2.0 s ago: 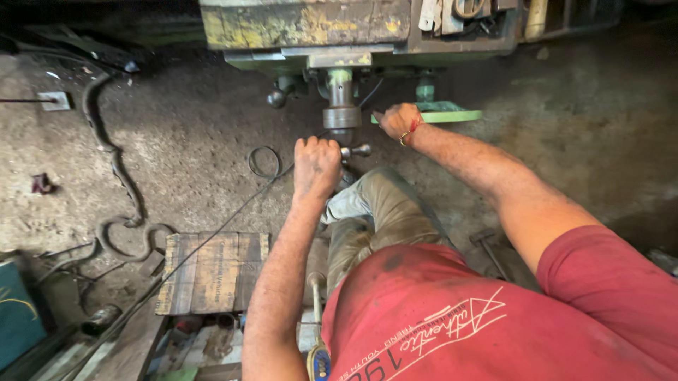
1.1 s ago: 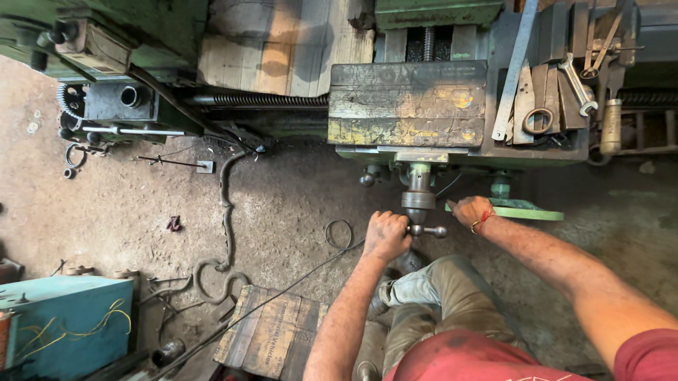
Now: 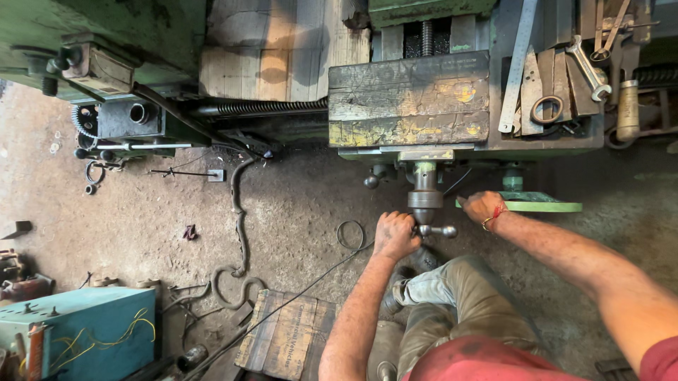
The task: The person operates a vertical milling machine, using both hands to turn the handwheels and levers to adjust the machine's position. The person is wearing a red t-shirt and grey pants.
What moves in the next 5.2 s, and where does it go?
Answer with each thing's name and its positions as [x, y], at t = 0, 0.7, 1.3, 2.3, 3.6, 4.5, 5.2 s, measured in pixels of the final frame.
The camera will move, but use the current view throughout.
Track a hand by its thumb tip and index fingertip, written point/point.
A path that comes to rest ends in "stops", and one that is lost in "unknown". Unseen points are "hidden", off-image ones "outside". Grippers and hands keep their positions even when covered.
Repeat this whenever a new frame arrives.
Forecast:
left hand: [415, 234]/[410, 229] [417, 233]/[412, 229] [418, 229]/[414, 223] [420, 227]/[414, 221] [422, 239]/[399, 224] [424, 235]/[396, 217] [426, 236]/[412, 225]
right hand: [466, 203]/[457, 196] [463, 204]/[461, 200] [465, 205]/[458, 199] [464, 205]/[457, 197] [460, 205]/[462, 203] [449, 205]/[451, 203] [450, 207]/[452, 207]

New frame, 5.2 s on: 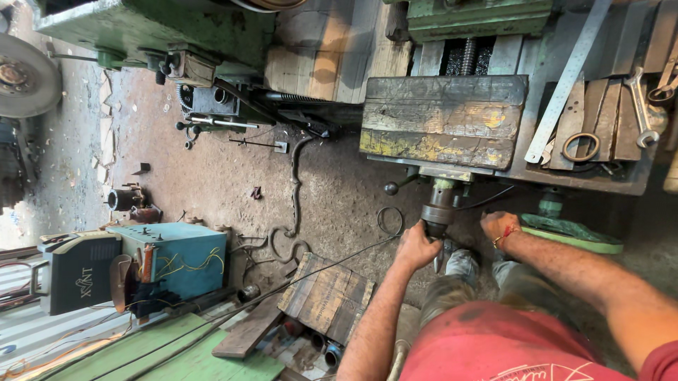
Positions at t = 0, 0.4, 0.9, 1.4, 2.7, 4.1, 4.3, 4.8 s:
left hand: [438, 241]/[429, 229] [436, 240]/[433, 229] [438, 239]/[436, 228] [436, 243]/[438, 231] [431, 246]/[439, 231] [458, 235]/[427, 229] stops

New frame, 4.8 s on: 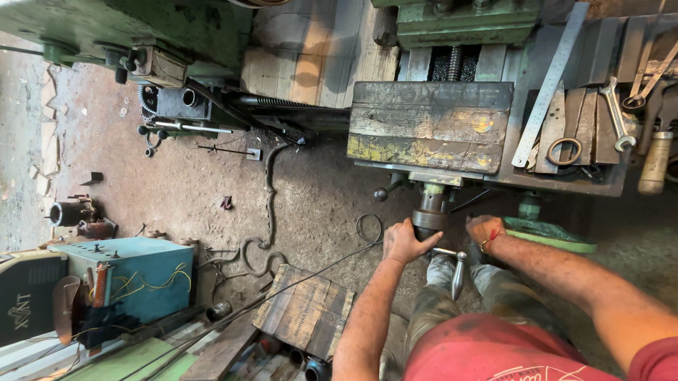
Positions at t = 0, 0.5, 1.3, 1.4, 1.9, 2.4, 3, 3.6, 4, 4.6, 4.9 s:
left hand: [440, 236]/[413, 231] [440, 235]/[416, 228] [455, 240]/[451, 246] [464, 247]/[458, 254] [460, 260]/[444, 254] [451, 265]/[405, 232] [439, 268]/[416, 238] [432, 268]/[421, 246] [424, 268]/[423, 244] [418, 267]/[421, 241] [416, 267]/[424, 244]

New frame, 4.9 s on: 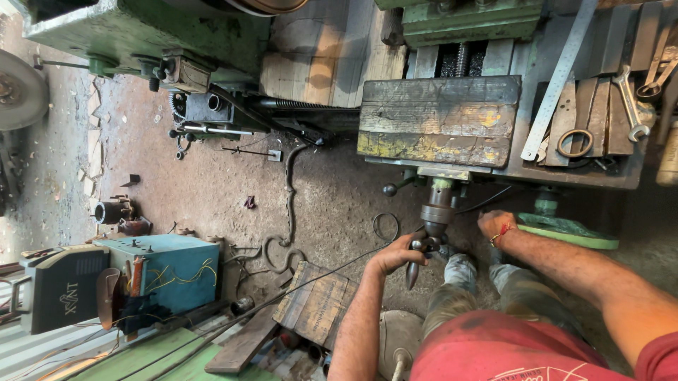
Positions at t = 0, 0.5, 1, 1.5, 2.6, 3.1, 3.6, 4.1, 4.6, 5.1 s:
left hand: [423, 263]/[434, 240] [418, 262]/[434, 236] [416, 260]/[428, 238] [426, 247]/[424, 243] [429, 253]/[420, 241] [429, 254]/[420, 239] [434, 254]/[423, 241] [428, 249]/[422, 238] [427, 248]/[423, 239] [433, 251]/[427, 240]
right hand: [482, 220]/[479, 211] [481, 218]/[479, 211] [480, 218]/[481, 214] [479, 217]/[481, 215] [480, 218]/[480, 213] [476, 217]/[478, 217] [485, 222]/[487, 223] [484, 223]/[488, 225] [486, 225]/[489, 224] [492, 232]/[496, 235]

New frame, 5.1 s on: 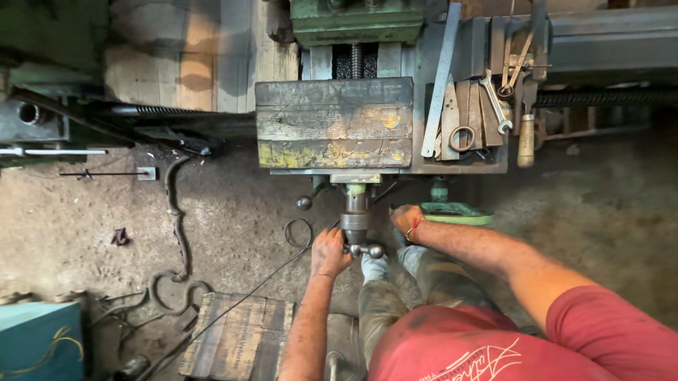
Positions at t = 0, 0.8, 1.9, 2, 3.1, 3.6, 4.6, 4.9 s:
left hand: [350, 248]/[342, 240] [354, 246]/[348, 238] [360, 243]/[354, 237] [361, 243]/[354, 237] [381, 245]/[350, 244] [370, 251]/[354, 246] [366, 252]/[364, 242] [365, 249]/[366, 239]

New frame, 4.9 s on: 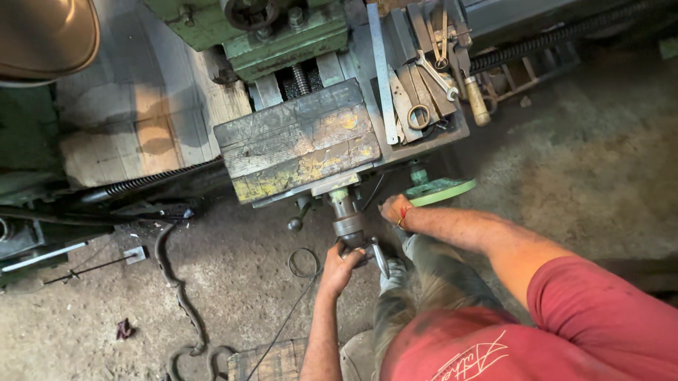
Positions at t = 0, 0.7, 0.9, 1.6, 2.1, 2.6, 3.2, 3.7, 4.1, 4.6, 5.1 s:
left hand: [361, 252]/[359, 243] [357, 256]/[357, 244] [360, 252]/[356, 245] [354, 259]/[357, 245] [353, 260]/[360, 244] [351, 255]/[360, 239] [345, 253]/[363, 237] [376, 241]/[403, 239] [368, 239]/[397, 239] stops
right hand: [379, 210]/[386, 208] [379, 209]/[386, 208] [379, 207]/[391, 206] [393, 213]/[390, 209] [395, 212]/[392, 208] [383, 208]/[392, 207] [387, 206]/[390, 203] [389, 209]/[391, 205] [384, 206]/[387, 203] [390, 205]/[392, 204] [389, 204]/[386, 201]

